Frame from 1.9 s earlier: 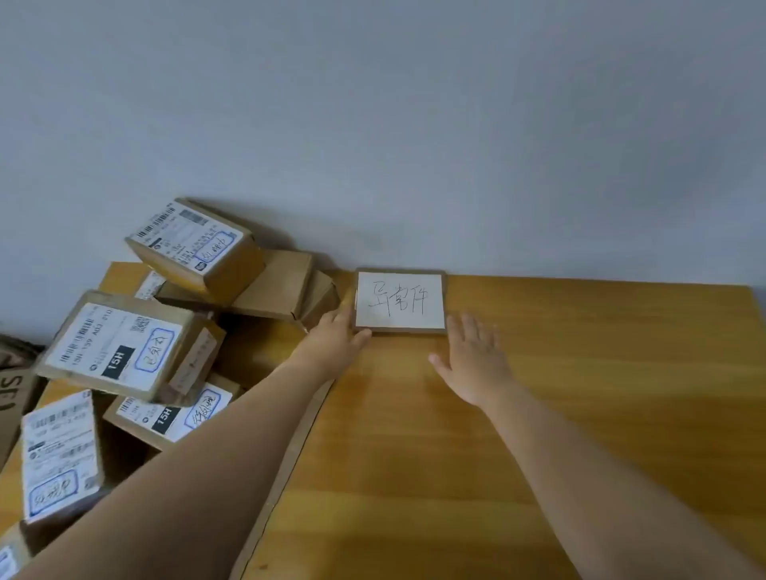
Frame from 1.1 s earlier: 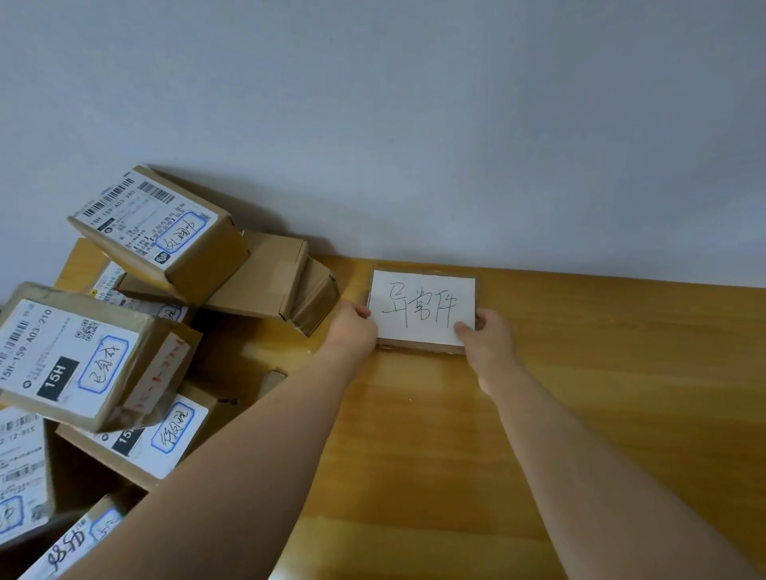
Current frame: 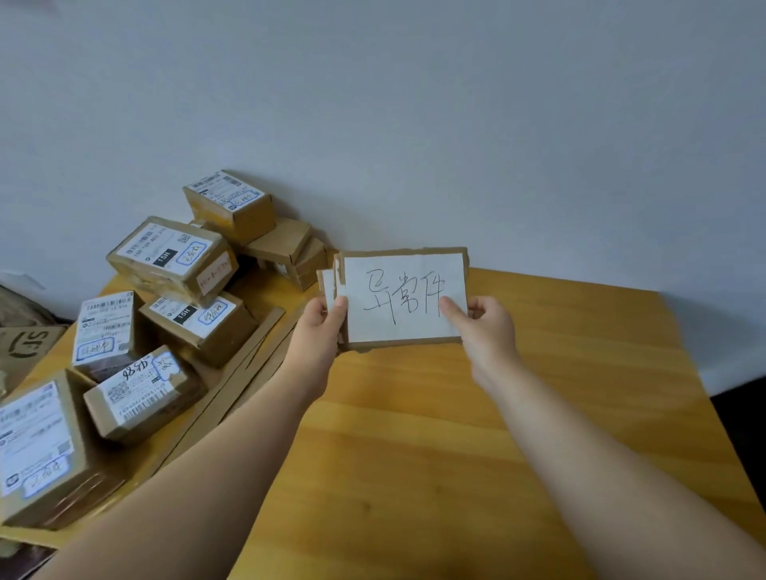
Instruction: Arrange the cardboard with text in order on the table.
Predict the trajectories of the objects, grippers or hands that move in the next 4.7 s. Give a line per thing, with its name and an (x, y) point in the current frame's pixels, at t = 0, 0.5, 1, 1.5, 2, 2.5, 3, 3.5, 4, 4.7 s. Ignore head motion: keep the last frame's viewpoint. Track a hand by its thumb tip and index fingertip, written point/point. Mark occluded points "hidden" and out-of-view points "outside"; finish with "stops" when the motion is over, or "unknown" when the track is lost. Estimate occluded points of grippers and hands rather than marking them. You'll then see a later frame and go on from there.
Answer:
cardboard sign reading 异常件: (403, 298) (415, 324) (400, 274) (382, 276) (372, 271) stops
cardboard sign reading 待处理: hidden (338, 325) (319, 341) (341, 331) (345, 320) (345, 313) (382, 302) (452, 316) (454, 315) (469, 280)
left hand: (340, 297)/(345, 303) (326, 324)/(323, 320) (277, 325)/(275, 327) (302, 307)/(307, 312) (310, 294)/(314, 303) (307, 294)/(312, 302) (341, 292)/(344, 299) (407, 306)/(412, 319) (410, 304)/(406, 308) (374, 304)/(364, 312)
right hand: (440, 297)/(458, 304) (452, 323)/(464, 332) (425, 297)/(434, 290) (407, 283)/(409, 287) (387, 274)/(402, 286) (398, 269)/(420, 269) (429, 289)/(442, 299) (487, 320)/(500, 319) (487, 320)/(495, 326) (487, 283)/(495, 289)

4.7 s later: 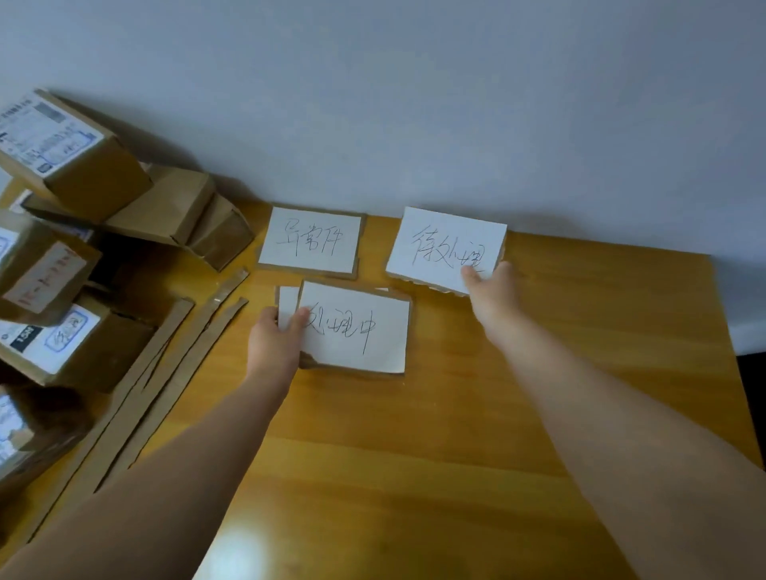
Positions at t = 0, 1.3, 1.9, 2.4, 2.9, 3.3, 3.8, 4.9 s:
cardboard sign reading 待处理: (448, 251) (427, 243) (433, 252) stops
cardboard sign reading 处理中: (354, 328) (373, 294) (466, 328) (595, 328) (617, 292) (574, 276) (565, 272) (561, 268)
cardboard sign reading 已完成: (287, 305) (302, 277) (372, 318) (527, 384) (498, 356) (510, 347) (510, 330) (583, 313)
left hand: (304, 305)/(294, 312) (316, 280)/(310, 280) (403, 330)/(397, 331) (513, 378)/(501, 355) (475, 356)/(473, 350) (486, 330)/(483, 327) (484, 315)/(483, 311) (546, 327)/(540, 318)
right hand: (470, 264)/(481, 268) (447, 247)/(461, 230) (523, 342)/(529, 353) (679, 365)/(661, 352) (665, 319)/(660, 322) (617, 295)/(613, 305) (600, 292)/(609, 308) (665, 346)/(663, 332)

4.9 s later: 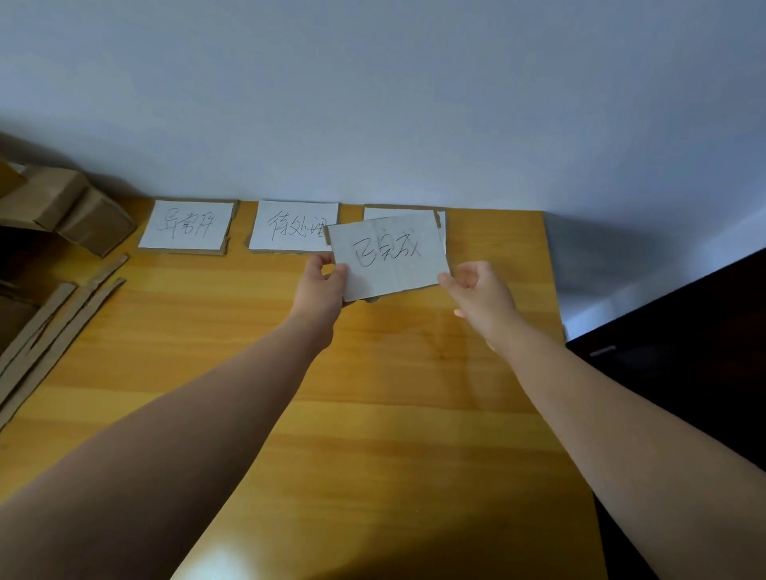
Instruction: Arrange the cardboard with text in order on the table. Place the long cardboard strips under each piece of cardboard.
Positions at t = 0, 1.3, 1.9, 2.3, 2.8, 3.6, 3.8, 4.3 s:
cardboard sign reading 已完成: (389, 255) (507, 241) (505, 239) (508, 231) stops
left hand: (341, 263)/(340, 257) (427, 258)/(428, 237) (427, 253)/(427, 234) (416, 248)/(415, 227) (311, 263)/(312, 233) outside outside outside
right hand: (440, 270)/(456, 264) (523, 248)/(560, 262) (521, 246)/(564, 251) (518, 242)/(554, 225) (429, 264)/(461, 246) (88, 328)/(113, 342) (53, 342)/(76, 349) (68, 370)/(76, 380)

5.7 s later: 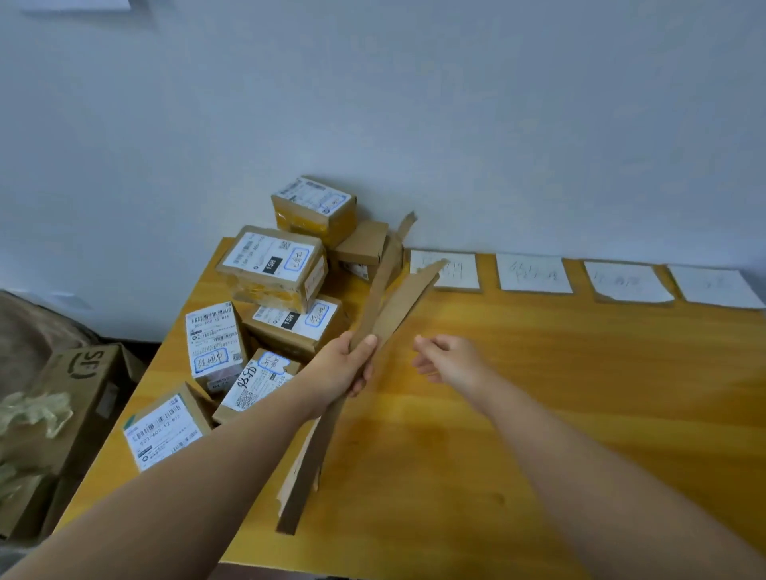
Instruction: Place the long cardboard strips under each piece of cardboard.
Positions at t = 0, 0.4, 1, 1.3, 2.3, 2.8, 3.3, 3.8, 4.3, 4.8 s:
narrow long cardboard strip: hidden hidden hidden (435, 349) (389, 378) (392, 383) (390, 384) (388, 417) stops
long cardboard strip: hidden hidden hidden (423, 340) (319, 349) (330, 340) (336, 331) (333, 326) (371, 309) (490, 333)
wide cardboard strip with torn tip: hidden hidden (434, 353) (412, 348) (324, 349) (330, 340) (331, 332) (331, 325) (367, 307) (465, 330)
long cardboard strip with bent tip: (349, 365) (393, 330) (427, 348) (406, 355) (325, 325) (331, 316) (332, 310) (329, 308) (370, 319) (466, 348)
left hand: (378, 335)/(376, 354) (424, 305)/(423, 311) (459, 320)/(453, 322) (436, 329)/(434, 326) (335, 323)/(341, 323) (339, 316)/(345, 318) (340, 313)/(345, 314) (339, 303)/(343, 305) (378, 273)/(378, 273) (482, 310)/(472, 302)
right hand: (417, 336)/(411, 348) (435, 287)/(425, 286) (456, 307)/(458, 308) (436, 304)/(441, 310) (397, 333)/(396, 339) (400, 352)/(397, 348) (392, 345)/(397, 340) (396, 333)/(405, 332) (433, 298)/(433, 302) (491, 316)/(489, 322)

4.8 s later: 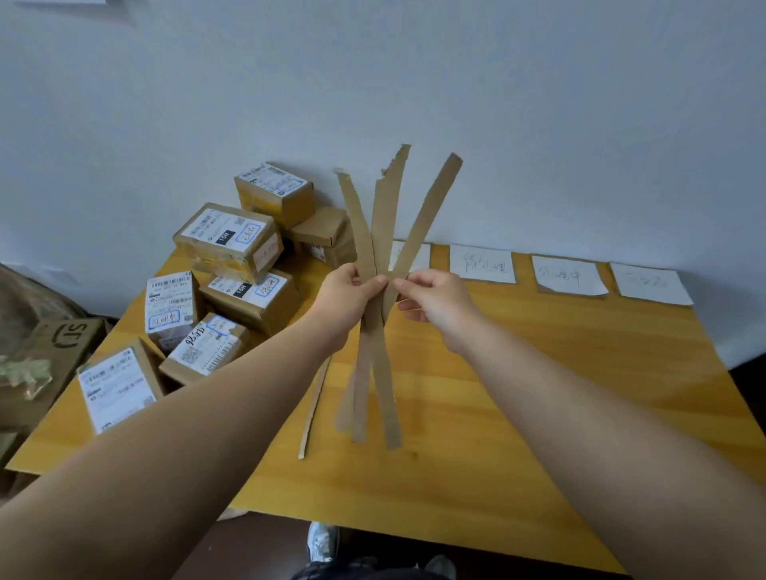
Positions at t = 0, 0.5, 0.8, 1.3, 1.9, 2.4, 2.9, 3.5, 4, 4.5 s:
long cardboard strip: (390, 294) (446, 337) (441, 348) (434, 343) (437, 362) (439, 362) (446, 349) stops
wide cardboard strip with torn tip: (372, 293) (381, 327) (369, 318) (373, 307) (373, 319) (382, 318) (413, 296) (572, 304) (584, 328) (560, 367)
long cardboard strip with bent tip: (372, 309) (376, 337) (363, 310) (371, 305) (370, 313) (377, 314) (402, 316) (533, 326) (549, 331) (508, 343)
left hand: (385, 274)/(383, 270) (387, 307)/(385, 303) (370, 306)/(372, 299) (381, 299)/(383, 296) (380, 304)/(383, 300) (388, 305)/(388, 301) (411, 273)/(407, 268) (544, 297)/(542, 293) (557, 317)/(567, 324) (506, 325)/(516, 328)
right hand: (394, 281)/(395, 287) (453, 313)/(449, 321) (450, 331)/(443, 334) (441, 327)/(437, 328) (444, 333)/(444, 329) (448, 329)/(454, 324) (461, 307)/(459, 307) (562, 286)/(556, 293) (568, 320)/(568, 320) (556, 338)/(555, 338)

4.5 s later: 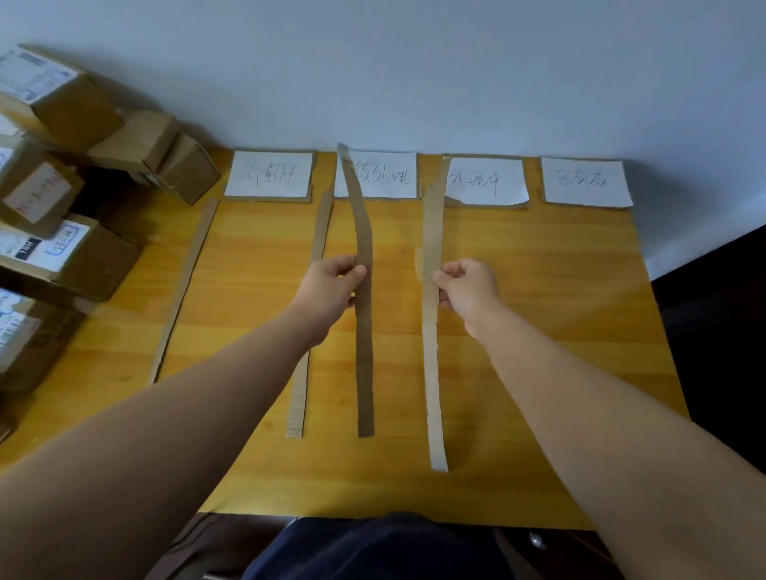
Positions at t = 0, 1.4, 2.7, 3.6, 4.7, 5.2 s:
wide cardboard strip with torn tip: (431, 313) (426, 318) (427, 334) stops
long cardboard strip with bent tip: (364, 291) (360, 293) (570, 281) (555, 321) (553, 306) (553, 306)
left hand: (360, 267)/(375, 270) (361, 271)/(366, 269) (533, 257)/(530, 258) (495, 273)/(500, 273) (449, 286)/(447, 281) (212, 278)/(212, 253)
right hand: (439, 272)/(439, 272) (435, 279)/(442, 290) (576, 261)/(574, 258) (556, 299)/(555, 300) (556, 291)/(562, 305) (354, 263)/(363, 253)

